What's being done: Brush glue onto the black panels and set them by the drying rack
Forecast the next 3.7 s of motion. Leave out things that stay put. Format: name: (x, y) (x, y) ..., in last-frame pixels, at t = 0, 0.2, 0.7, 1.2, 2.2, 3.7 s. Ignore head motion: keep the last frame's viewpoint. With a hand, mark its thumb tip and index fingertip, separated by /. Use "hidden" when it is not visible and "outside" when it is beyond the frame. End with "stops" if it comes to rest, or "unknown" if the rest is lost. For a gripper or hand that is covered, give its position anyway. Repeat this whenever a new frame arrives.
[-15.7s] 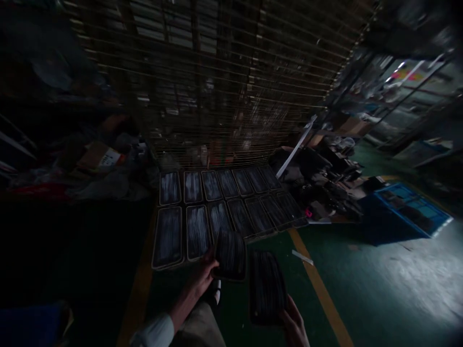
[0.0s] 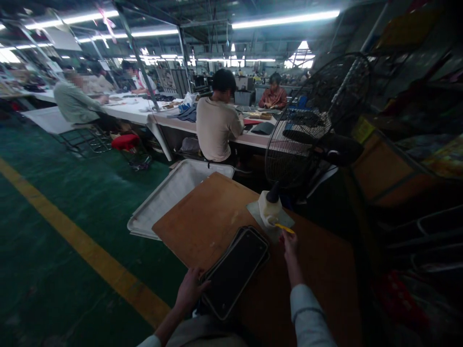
left hand: (208, 280)/(204, 272) (206, 286)/(200, 285) (208, 287)/(200, 293) stops
right hand: (283, 228)/(285, 230) (280, 222)/(279, 223) (276, 228)/(272, 224) (281, 228)/(280, 224) (288, 223)/(290, 228) (280, 231)/(276, 228)

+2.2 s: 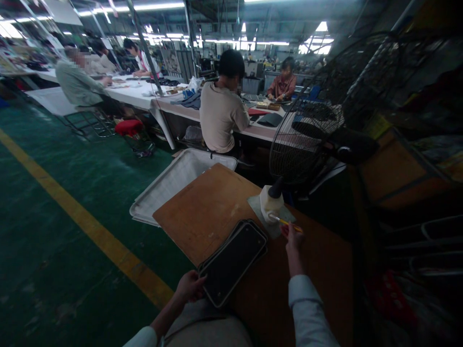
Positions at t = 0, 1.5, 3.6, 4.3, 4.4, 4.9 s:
yellow-handled glue brush: (288, 224) (281, 226) (289, 230) (275, 253) (269, 255) (262, 250)
right hand: (289, 220)/(291, 225) (280, 228)/(276, 224) (291, 225)/(289, 228) (276, 256)/(275, 252) (269, 261)/(268, 256) (260, 254)/(259, 248)

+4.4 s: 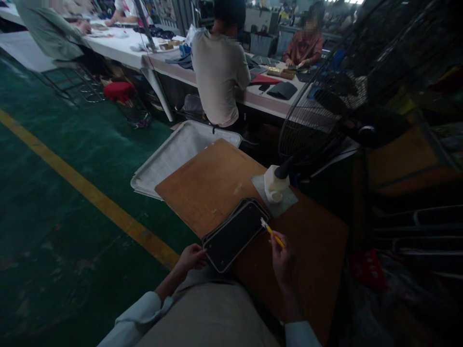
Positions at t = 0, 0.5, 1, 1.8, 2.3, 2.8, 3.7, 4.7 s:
black panel with corner studs: (237, 236) (237, 236) (237, 236) (237, 236) (237, 236) (237, 236) (237, 236) (308, 270)
yellow-handled glue brush: (273, 233) (266, 228) (237, 262) (249, 233) (241, 238) (234, 236) (221, 253) outside
left hand: (210, 246)/(202, 251) (210, 247)/(202, 252) (210, 246)/(202, 252) (209, 247)/(202, 252) (209, 247)/(203, 252) (208, 247)/(203, 252) (208, 247)/(203, 251) (295, 279)/(291, 275)
right hand: (273, 239)/(271, 233) (265, 231)/(263, 226) (237, 268)/(234, 264) (247, 238)/(245, 233) (241, 244)/(239, 240) (234, 241)/(231, 236) (223, 256)/(219, 253) outside

